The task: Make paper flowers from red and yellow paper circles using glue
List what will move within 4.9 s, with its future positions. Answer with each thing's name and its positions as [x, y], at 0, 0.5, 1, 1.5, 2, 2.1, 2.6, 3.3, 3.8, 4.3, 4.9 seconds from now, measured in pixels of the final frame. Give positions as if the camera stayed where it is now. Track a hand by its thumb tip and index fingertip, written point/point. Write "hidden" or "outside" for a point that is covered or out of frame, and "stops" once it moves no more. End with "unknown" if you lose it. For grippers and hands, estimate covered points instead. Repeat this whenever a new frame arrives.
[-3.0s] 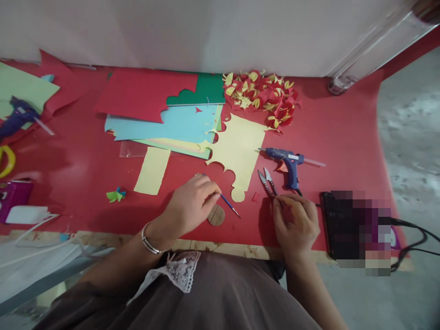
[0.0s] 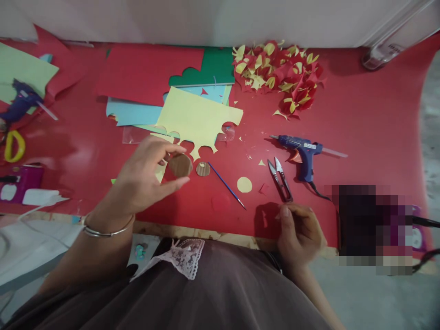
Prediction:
larger brown cardboard disc: [181, 166] [174, 175] stops
left hand: [185, 177]/[186, 155] [218, 200]/[220, 199] [221, 195]/[224, 194] [248, 181]/[248, 167] [247, 179]/[243, 176] [248, 179]/[240, 177] [255, 193]/[247, 185] [256, 186]/[242, 184] [255, 184]/[241, 187] [252, 182]/[242, 185] [248, 181]/[244, 185]
right hand: [284, 210]/[281, 213] [270, 210]/[269, 212] [264, 210]/[262, 211] [253, 195]/[244, 190] [251, 194]/[244, 190] [252, 194]/[244, 189] [256, 187]/[254, 189] [252, 185]/[252, 185] [250, 186]/[251, 191] stops

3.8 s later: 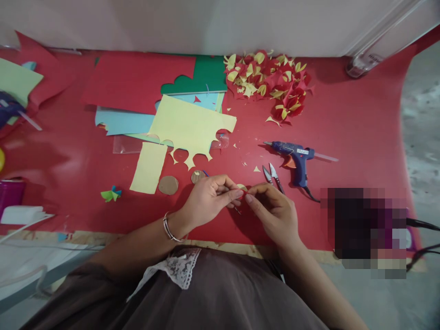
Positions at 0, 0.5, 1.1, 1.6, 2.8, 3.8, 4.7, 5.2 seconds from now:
left hand: [251, 193]/[237, 195] [249, 192]/[238, 194] [244, 191]/[240, 194] [243, 193]/[243, 192] [242, 201]/[236, 200] [245, 188]/[242, 186] [248, 194]/[242, 197] [245, 200]/[241, 198]
right hand: [246, 195]/[247, 199] [245, 195]/[247, 198] [246, 194]/[245, 199] [246, 196]/[246, 202] [247, 197]/[246, 203] [245, 202]/[235, 199] [247, 197]/[246, 200] [247, 195]/[247, 198]

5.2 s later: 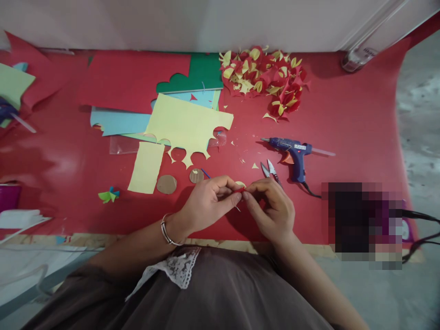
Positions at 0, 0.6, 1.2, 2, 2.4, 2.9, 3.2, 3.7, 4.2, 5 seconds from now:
red paper circle: [241, 191] [241, 193] [240, 198] [222, 169] [223, 169] [233, 177] [234, 178] [236, 182] [233, 181] [230, 178]
thin blue stick tool: [206, 174] [206, 174] [206, 174] [222, 191] [232, 194] [265, 200] [284, 195] [284, 196] [267, 201] [225, 204]
left hand: [244, 197]/[239, 195] [243, 199]/[238, 200] [239, 201]/[239, 202] [223, 168]/[221, 170] [223, 171]/[225, 173] [237, 175]/[230, 177] [236, 177]/[229, 179] [240, 182]/[232, 183] [237, 179]/[230, 181] [233, 179]/[228, 178]
right hand: [245, 192]/[246, 195] [242, 195]/[243, 196] [241, 196]/[246, 202] [235, 201]/[235, 202] [248, 205]/[247, 210] [259, 199]/[255, 197] [297, 198]/[288, 196] [295, 195]/[282, 194] [263, 197]/[254, 196] [242, 197]/[233, 190]

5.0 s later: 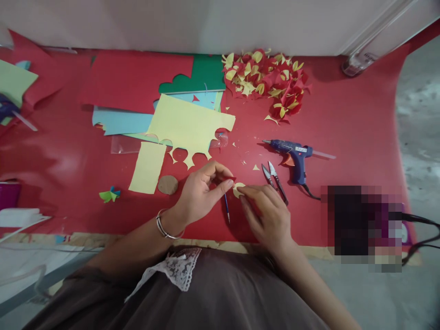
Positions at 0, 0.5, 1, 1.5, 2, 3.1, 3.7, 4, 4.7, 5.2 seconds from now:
red paper circle: [232, 180] [241, 194] [233, 179] [229, 169] stops
left hand: [235, 180]/[230, 179] [245, 200]/[243, 191] [236, 176]/[236, 179] [251, 201]/[250, 204] [228, 182]/[224, 190] [244, 195]/[243, 192] [218, 172]/[218, 171] [227, 156]/[226, 159] [244, 160]/[243, 164] [236, 180]/[240, 186]
right hand: [243, 198]/[234, 191] [246, 196]/[244, 201] [262, 193]/[259, 198] [253, 200]/[251, 204] [253, 204]/[252, 208] [249, 206]/[244, 203] [244, 200]/[241, 195] stops

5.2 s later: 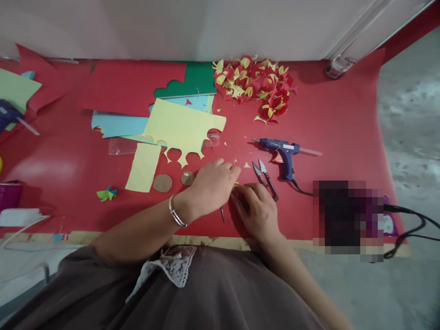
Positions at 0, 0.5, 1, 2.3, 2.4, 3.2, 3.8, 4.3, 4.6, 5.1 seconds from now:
yellow paper circle: [236, 186] [226, 185] [228, 189] [231, 185] [230, 184] [233, 187] [230, 192] [227, 194] [226, 187] [228, 183]
left hand: [227, 177]/[231, 183] [229, 185]/[227, 178] [235, 184]/[229, 182] [232, 187]/[231, 183] [232, 186]/[230, 183] [235, 188]/[233, 185] [230, 192]/[234, 192] [225, 196]/[231, 196] [232, 188]/[227, 187] [240, 185]/[227, 183]
right hand: [235, 193]/[233, 190] [240, 194]/[235, 188] [237, 195]/[230, 192] [237, 188]/[238, 194] [235, 189]/[236, 193] [237, 190]/[241, 197] [234, 195]/[236, 200] [232, 195]/[234, 200] [238, 189]/[236, 192] [238, 192]/[231, 191]

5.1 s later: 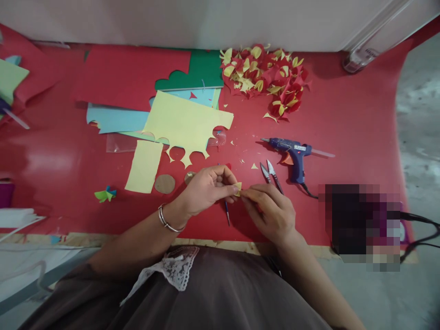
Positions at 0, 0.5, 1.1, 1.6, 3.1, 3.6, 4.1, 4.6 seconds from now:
red paper circle: [228, 166] [228, 166] [228, 166] [228, 166] [226, 164] [234, 171] [239, 184] [240, 191]
left hand: [250, 191]/[235, 186] [242, 190]/[245, 187] [247, 192]/[247, 193] [240, 195]/[242, 196] [224, 167]/[229, 163] [232, 170]/[236, 172] [240, 182]/[239, 182] [236, 190]/[240, 181]
right hand: [246, 197]/[239, 195] [249, 192]/[247, 195] [248, 190]/[249, 195] [246, 192]/[244, 196] [248, 191]/[248, 198] [253, 189]/[251, 194] stops

